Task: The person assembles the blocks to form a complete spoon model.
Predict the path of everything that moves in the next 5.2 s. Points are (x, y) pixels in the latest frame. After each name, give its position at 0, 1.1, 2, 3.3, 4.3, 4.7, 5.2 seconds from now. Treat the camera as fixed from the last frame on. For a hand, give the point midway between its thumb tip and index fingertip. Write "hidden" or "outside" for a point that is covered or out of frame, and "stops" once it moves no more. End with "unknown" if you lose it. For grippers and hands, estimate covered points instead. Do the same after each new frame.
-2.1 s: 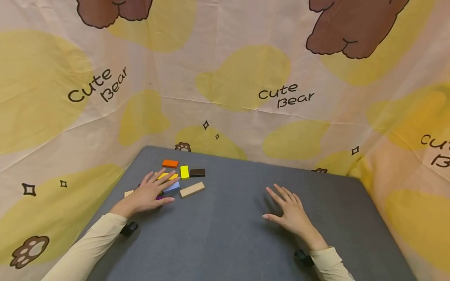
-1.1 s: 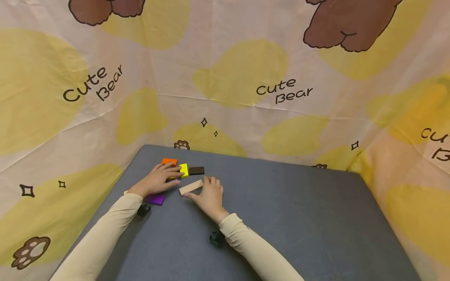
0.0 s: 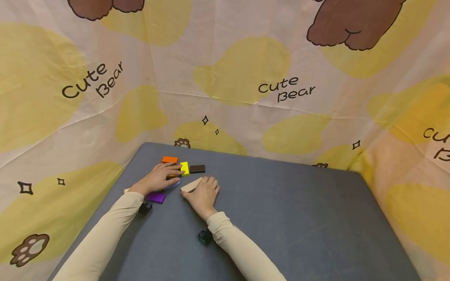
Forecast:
long plain wooden block: (191, 185) (197, 188) (225, 196) (265, 204) stops
right hand: (189, 186) (194, 188) (221, 196) (262, 204) stops

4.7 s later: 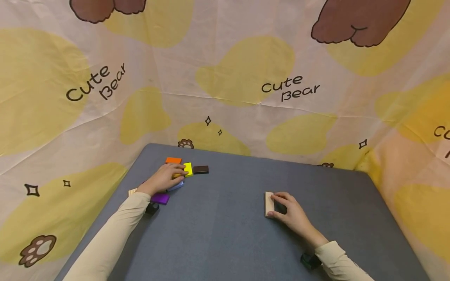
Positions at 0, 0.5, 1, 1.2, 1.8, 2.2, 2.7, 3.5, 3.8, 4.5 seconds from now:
bright yellow block: (188, 169) (188, 169) (188, 169) (188, 169) (188, 169) (188, 170) (191, 170) (221, 179) (236, 180) (259, 182)
left hand: (183, 176) (182, 175) (180, 164) (182, 164) (182, 163) (185, 166) (185, 168) (212, 179) (227, 180) (251, 182)

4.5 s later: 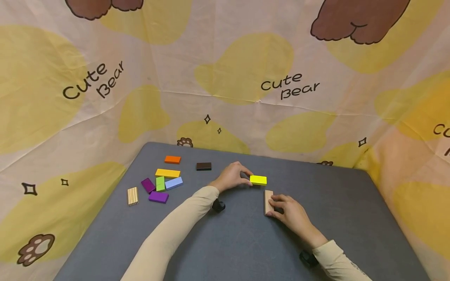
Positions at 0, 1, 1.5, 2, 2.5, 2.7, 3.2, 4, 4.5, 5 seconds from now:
bright yellow block: (258, 180) (268, 187) stops
left hand: (250, 181) (261, 187) (261, 188) (261, 188) (261, 187) (259, 187) (240, 186) (185, 184) (170, 183) (171, 183)

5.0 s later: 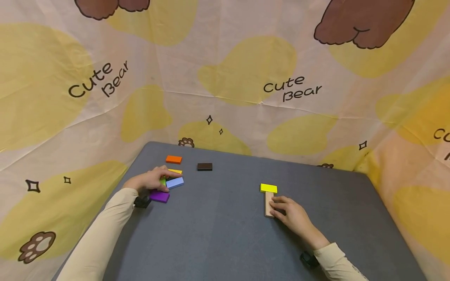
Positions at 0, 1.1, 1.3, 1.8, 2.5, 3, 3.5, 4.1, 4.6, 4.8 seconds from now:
light blue block: (175, 183) (176, 183) (176, 183) (182, 183) (205, 190) (224, 195) (243, 208) (262, 225) (271, 228) (271, 227)
left hand: (173, 183) (173, 184) (173, 184) (181, 184) (204, 190) (220, 196) (239, 208) (258, 226) (267, 231) (267, 230)

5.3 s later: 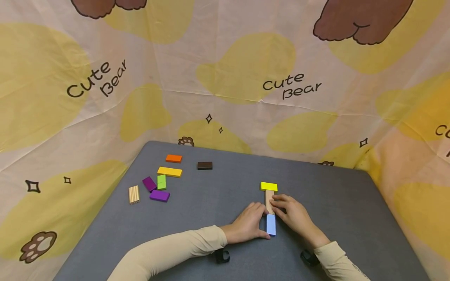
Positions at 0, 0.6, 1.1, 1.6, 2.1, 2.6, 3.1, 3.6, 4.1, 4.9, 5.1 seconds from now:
left hand: (267, 227) (267, 226) (267, 227) (267, 227) (255, 218) (212, 170) (202, 164) stops

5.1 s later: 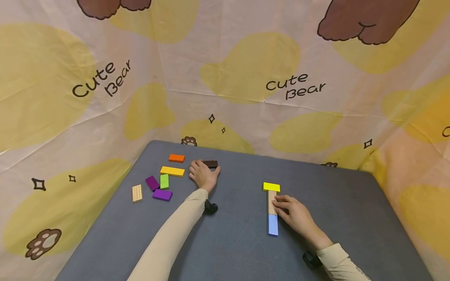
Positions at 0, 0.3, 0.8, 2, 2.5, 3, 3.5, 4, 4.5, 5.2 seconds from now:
dark brown block: (210, 164) (210, 164) (211, 163) (224, 166) (255, 205) (273, 244) (275, 249) stops
left hand: (207, 164) (206, 164) (206, 163) (223, 165) (252, 205) (271, 245) (274, 250) stops

